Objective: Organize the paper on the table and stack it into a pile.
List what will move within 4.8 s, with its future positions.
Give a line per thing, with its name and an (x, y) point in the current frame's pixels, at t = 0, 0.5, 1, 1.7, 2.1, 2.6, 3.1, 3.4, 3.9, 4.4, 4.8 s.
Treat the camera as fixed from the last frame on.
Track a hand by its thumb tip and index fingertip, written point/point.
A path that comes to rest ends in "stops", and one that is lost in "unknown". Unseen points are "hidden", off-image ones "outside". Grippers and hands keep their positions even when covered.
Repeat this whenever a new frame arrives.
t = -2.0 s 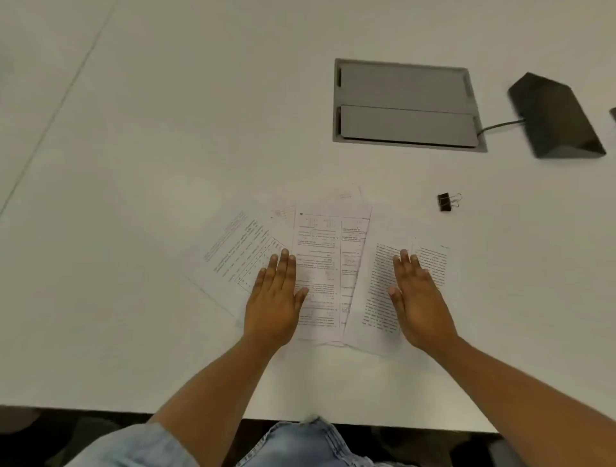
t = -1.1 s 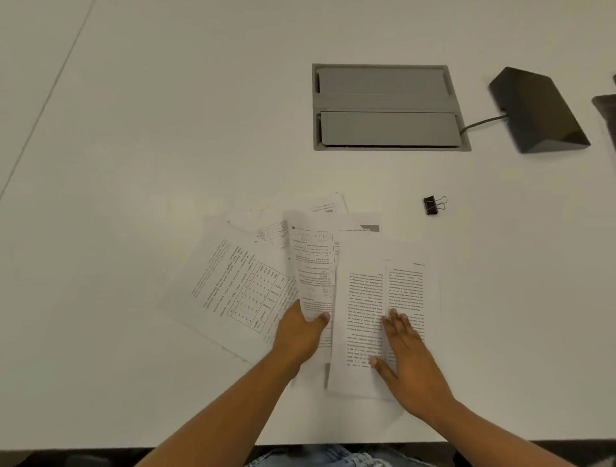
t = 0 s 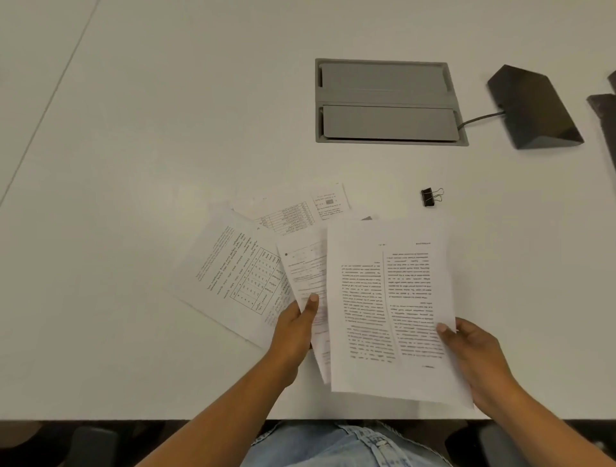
two-column text sheet: (393, 306) (390, 304) (373, 304) (403, 315) (399, 315) (396, 315) (371, 293) (368, 323) (353, 293) (358, 313) (401, 321)
printed sheet with dark corner mark: (310, 279) (313, 293) hidden hidden hidden hidden hidden hidden hidden hidden hidden
sheet with small table: (252, 274) (252, 274) (252, 274) (258, 283) (256, 286) (250, 288) (264, 321) (268, 331) (259, 271) hidden hidden
sheet with long tabulated list: (298, 212) (298, 212) (298, 212) (298, 212) (298, 212) (298, 212) (298, 212) (298, 212) (298, 212) (298, 212) (278, 268)
left hand: (316, 296)/(325, 291) (315, 311)/(322, 301) (281, 302)/(294, 307) (221, 292)/(174, 288) (225, 289)/(171, 265) (193, 280)/(193, 280) (215, 283)/(203, 281) (248, 323)/(242, 316) (268, 302)/(273, 288) (288, 277)/(303, 279) (281, 296)/(240, 299)
right hand: (438, 325)/(432, 320) (439, 313)/(430, 308) (411, 318)/(406, 306) (442, 334)/(438, 319) (438, 337)/(434, 323) (435, 336)/(431, 324) (410, 305)/(406, 289) (406, 331)/(398, 318) (395, 309)/(394, 287) (395, 316)/(390, 298) (436, 334)/(433, 315)

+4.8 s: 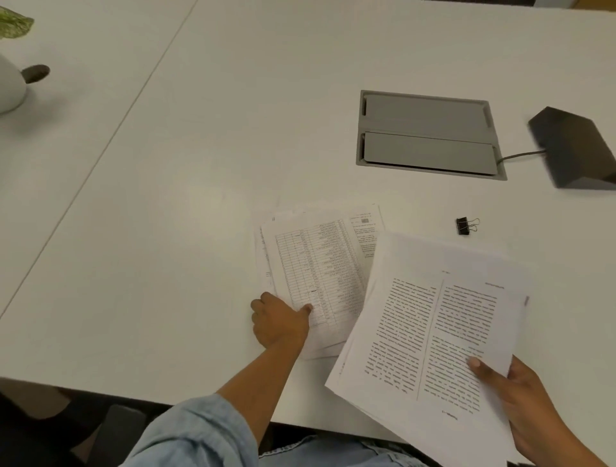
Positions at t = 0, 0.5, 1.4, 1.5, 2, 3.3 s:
two-column text sheet: (431, 342) (440, 343) (418, 333) (418, 337) (448, 339) (483, 347)
exam question sheet: hidden hidden (342, 264) (342, 264) (342, 264) (386, 289)
left hand: (312, 305)/(274, 302) (288, 289)/(282, 281) (362, 327)/(368, 315) (362, 320)/(370, 312) (323, 293)/(295, 287) (305, 307)/(298, 296)
right hand: (468, 359)/(465, 340) (475, 362)/(475, 342) (464, 341)/(451, 324) (461, 345)/(451, 329) (496, 348)/(488, 336) (541, 360)/(527, 352)

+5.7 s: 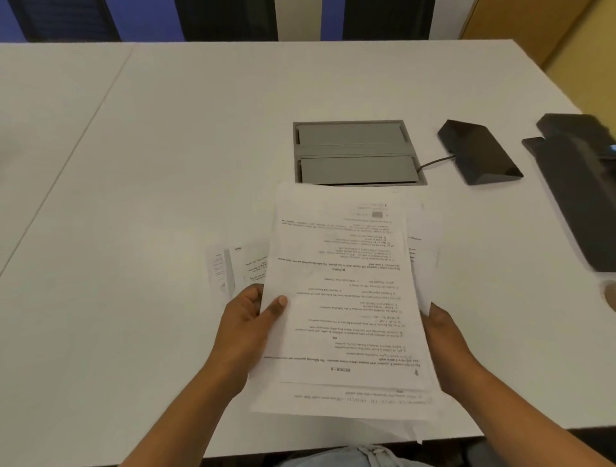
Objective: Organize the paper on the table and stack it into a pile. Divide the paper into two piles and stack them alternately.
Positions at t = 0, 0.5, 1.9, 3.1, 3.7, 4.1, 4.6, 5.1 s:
exam question sheet: (345, 303) (348, 307) (342, 281) (163, 326) (140, 319) (151, 318) (159, 311) (180, 308)
handwritten sheets with picture: (255, 265) (255, 265) (255, 265) (255, 265) (229, 285) (211, 281) (222, 273) (235, 224)
left hand: (284, 293)/(286, 287) (311, 310)/(312, 296) (305, 273)/(304, 264) (139, 335)/(145, 329) (112, 333)/(131, 323) (127, 326)/(134, 323) (138, 321)/(141, 317) (158, 312)/(160, 308)
right hand: (399, 302)/(383, 306) (393, 314)/(384, 299) (373, 296)/(370, 283) (325, 315)/(355, 302) (326, 319)/(347, 308) (314, 318)/(329, 311) (325, 312)/(330, 311) (389, 286)/(389, 281)

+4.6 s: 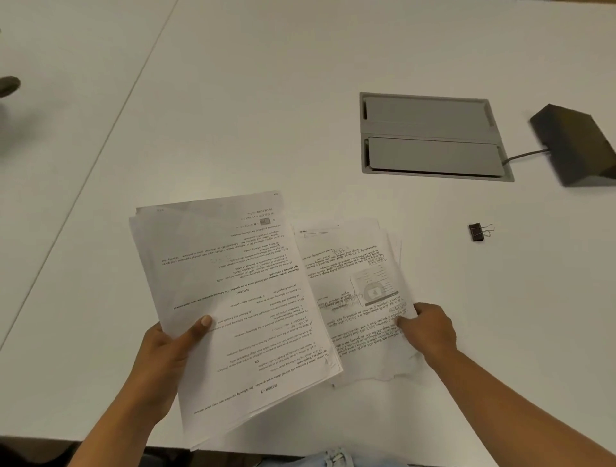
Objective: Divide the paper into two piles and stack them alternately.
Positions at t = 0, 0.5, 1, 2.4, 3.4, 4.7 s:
exam question sheet: (241, 310) (257, 306) (314, 279) hidden hidden hidden
handwritten sheets with picture: (358, 300) (510, 290) hidden outside outside outside
sheets with chemistry diagrams: hidden hidden hidden (368, 374) (368, 374) (355, 299)
left hand: (218, 318)/(214, 309) (234, 307)/(231, 300) (339, 306)/(336, 288) (395, 281)/(384, 253) (409, 293)/(418, 268) (326, 320)/(313, 314)
right hand: (395, 318)/(400, 316) (507, 314)/(496, 302) (500, 330)/(478, 318) (493, 293)/(486, 267) (458, 321)/(467, 295) (567, 379)/(536, 370)

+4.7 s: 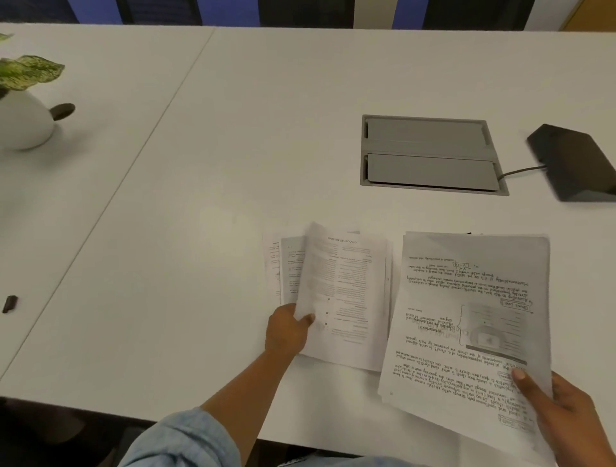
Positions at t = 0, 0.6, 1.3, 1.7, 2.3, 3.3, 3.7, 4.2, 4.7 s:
handwritten sheets with picture: (469, 332) (470, 331) (445, 338) (430, 359) (419, 328) hidden hidden hidden hidden
sheets with chemistry diagrams: (345, 299) (350, 303) (350, 307) (336, 311) (281, 256) (382, 284) (416, 250) (398, 284) (325, 306)
left hand: (314, 314)/(305, 310) (306, 316)/(310, 308) (328, 326)/(329, 325) (294, 323)/(290, 334) (241, 298)/(232, 285) (342, 296)/(339, 278) (374, 279)/(355, 245) (364, 266)/(361, 248) (284, 301)/(288, 299)
right hand: (519, 361)/(503, 363) (514, 364)/(507, 357) (488, 367)/(481, 363) (467, 379)/(463, 378) (451, 348)/(444, 347) (458, 304)/(431, 307) (441, 292)/(440, 270) (432, 298)/(427, 283) (405, 286)/(394, 297)

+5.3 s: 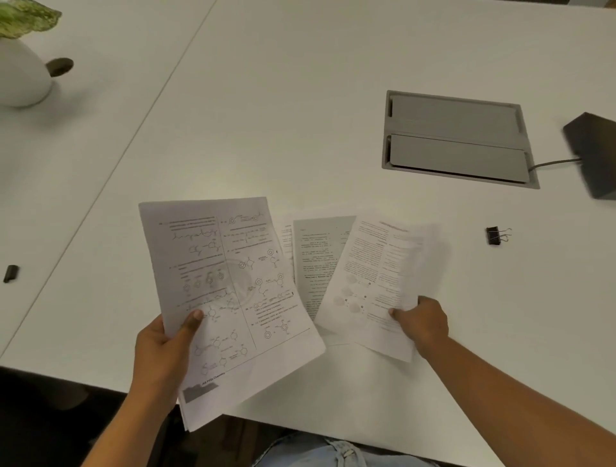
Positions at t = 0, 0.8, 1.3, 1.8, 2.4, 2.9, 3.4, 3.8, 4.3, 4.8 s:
text sheet with circle diagrams: (373, 284) (334, 279) (400, 242) (370, 289) (386, 328) (476, 297) (370, 322) (389, 330) (397, 341) (444, 335)
grey printed sheet: (318, 260) (324, 256) (328, 254) (296, 300) (335, 325) (361, 322) (424, 283) (456, 291) (452, 292) hidden
left hand: (200, 310)/(203, 310) (190, 315)/(193, 312) (205, 302)/(207, 297) (286, 286)/(308, 285) (337, 328)/(335, 304) (328, 317)/(326, 301) (352, 324)/(355, 305) (337, 288)/(354, 287) (368, 318)/(358, 305) (335, 308)/(291, 298)
right hand: (386, 311)/(403, 308) (364, 299)/(397, 292) (433, 281)/(433, 277) (416, 320)/(409, 320) (420, 348)/(418, 348) (494, 335)/(488, 324) (418, 336)/(404, 335) (438, 357)/(421, 334) (428, 335)/(423, 321) (476, 344)/(466, 336)

